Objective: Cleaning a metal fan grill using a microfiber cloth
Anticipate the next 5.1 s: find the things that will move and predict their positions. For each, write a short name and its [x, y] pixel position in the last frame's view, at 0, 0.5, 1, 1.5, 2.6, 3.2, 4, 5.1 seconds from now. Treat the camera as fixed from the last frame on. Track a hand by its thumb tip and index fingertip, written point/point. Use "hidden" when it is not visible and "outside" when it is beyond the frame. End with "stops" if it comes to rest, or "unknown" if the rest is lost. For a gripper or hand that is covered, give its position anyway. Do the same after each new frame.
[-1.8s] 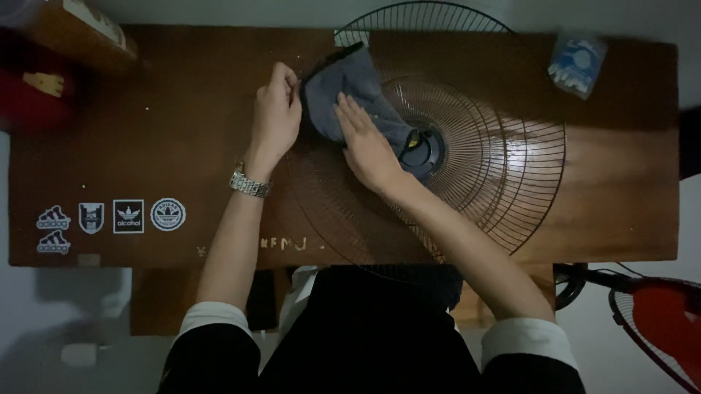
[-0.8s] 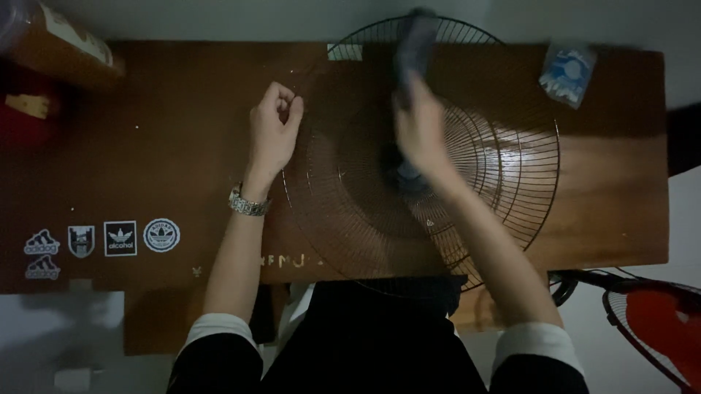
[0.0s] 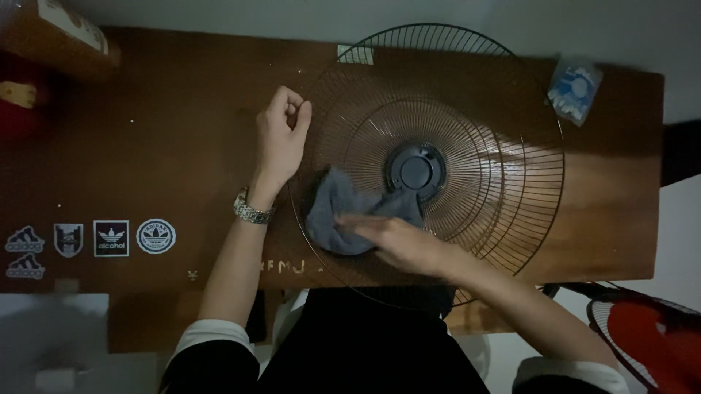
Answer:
gray and yellow microfiber cloth: [356, 214] [438, 76] [376, 106] [415, 95] [467, 108] [399, 118] [495, 143] [485, 121]
right hand: [374, 249]/[341, 228] [429, 118]/[429, 81] [383, 136]/[374, 117] [435, 93]/[417, 71] [476, 100]/[470, 82] [361, 125]/[354, 118] [502, 153]/[489, 140] [492, 135]/[482, 125]

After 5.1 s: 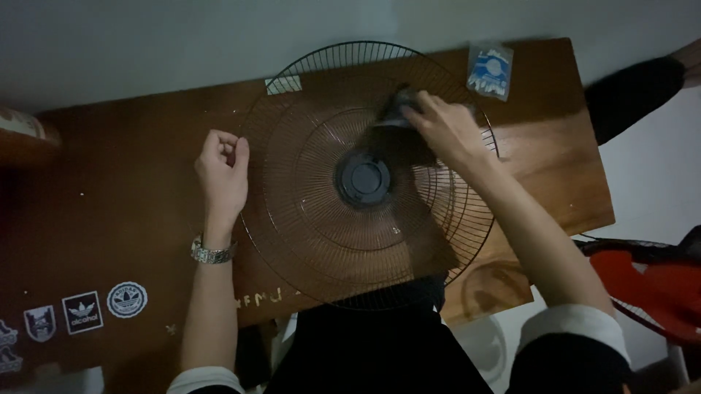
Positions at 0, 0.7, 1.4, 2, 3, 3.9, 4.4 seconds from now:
gray and yellow microfiber cloth: [414, 114] [415, 107] [417, 102] [408, 99] [464, 142] [400, 165] [392, 169]
left hand: [239, 140]/[238, 145] [242, 139]/[240, 148] [242, 140]/[239, 143] [243, 140]/[241, 148] [237, 134]/[226, 130] [409, 110]/[406, 78] [395, 134]/[400, 105]
right hand: [424, 125]/[412, 118] [417, 110]/[391, 85] [424, 110]/[411, 71] [406, 93]/[398, 67] [463, 135]/[472, 115] [485, 193]/[501, 175] [484, 196]/[512, 172]

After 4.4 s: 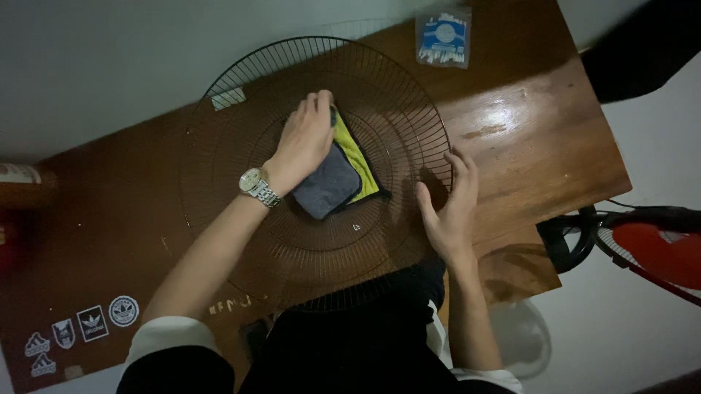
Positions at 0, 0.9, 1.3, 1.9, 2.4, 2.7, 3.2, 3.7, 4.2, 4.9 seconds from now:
gray and yellow microfiber cloth: [334, 166] [346, 155] [341, 164] [349, 145] [343, 146] [353, 142] [346, 152] [354, 142] stops
left hand: [330, 130]/[328, 100] [348, 137]/[369, 118] [340, 146]/[365, 122] [359, 117]/[376, 103] [337, 118]/[351, 105] [363, 114]/[381, 99] [361, 123]/[360, 115] [369, 118]/[380, 97] [363, 122]/[377, 85] [366, 122]/[377, 79]

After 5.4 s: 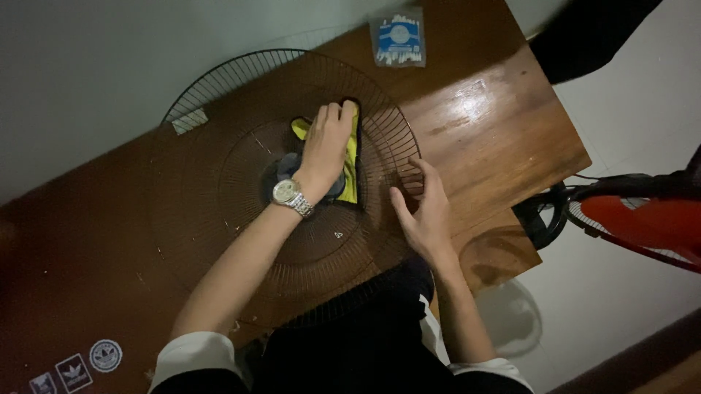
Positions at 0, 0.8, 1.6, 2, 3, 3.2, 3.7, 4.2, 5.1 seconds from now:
gray and yellow microfiber cloth: [324, 158] [328, 171] [331, 156] [332, 167] [337, 186] [337, 186] [336, 187] [330, 194] [332, 193]
left hand: [341, 136]/[349, 106] [365, 167]/[378, 145] [349, 121]/[349, 103] [369, 159]/[377, 150] [359, 167]/[378, 152] [370, 162]/[379, 145] [371, 165]/[383, 136] [377, 191]/[382, 172] [370, 189]/[383, 181]
right hand: [395, 186]/[413, 156] [395, 186]/[412, 156] [393, 186]/[413, 155] [393, 187]/[412, 157] [394, 186]/[414, 155] [394, 186]/[414, 155] [394, 186]/[412, 154] [394, 185]/[412, 154] [433, 180]/[430, 153]

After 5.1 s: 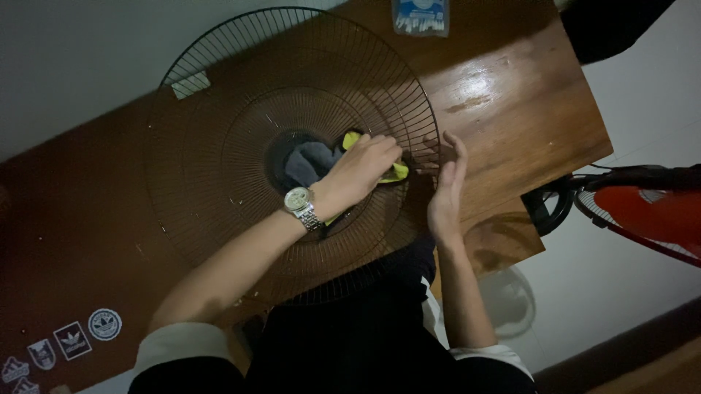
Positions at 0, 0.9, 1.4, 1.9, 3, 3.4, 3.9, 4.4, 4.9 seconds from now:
left hand: [380, 170]/[395, 162] [368, 168]/[384, 153] [370, 155]/[378, 142] [367, 157]/[383, 147] [380, 180]/[392, 169] [357, 174]/[370, 164] [385, 177]/[396, 174] [399, 179]/[396, 164] [368, 181]/[368, 167]
right hand: [452, 163]/[449, 134] [425, 163]/[444, 138] stops

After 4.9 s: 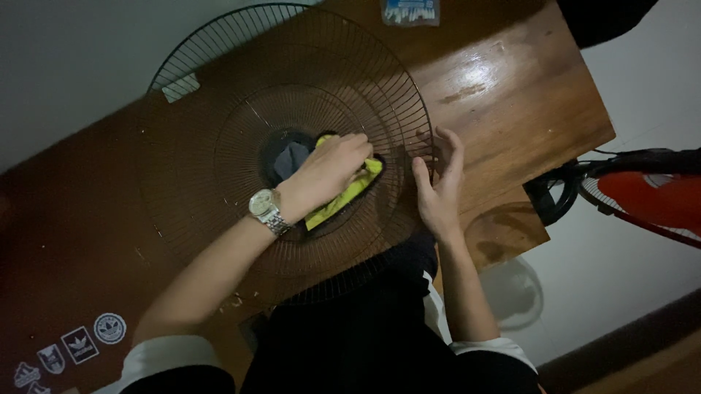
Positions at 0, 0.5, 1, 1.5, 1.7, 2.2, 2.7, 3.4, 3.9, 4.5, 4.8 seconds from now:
gray and yellow microfiber cloth: [326, 176] [333, 177] [338, 178] [327, 177] [336, 183] [327, 183] [315, 178] [318, 181] [310, 179] [334, 185] [326, 180]
left hand: [364, 176]/[363, 163] [371, 182]/[382, 174] [381, 186]/[390, 177] [359, 186]/[373, 175] [377, 192]/[387, 186] [369, 199]/[379, 183] [353, 180]/[359, 185] [361, 194]/[362, 191] [358, 184]/[361, 187] [381, 192]/[380, 193] [379, 181]/[376, 185]

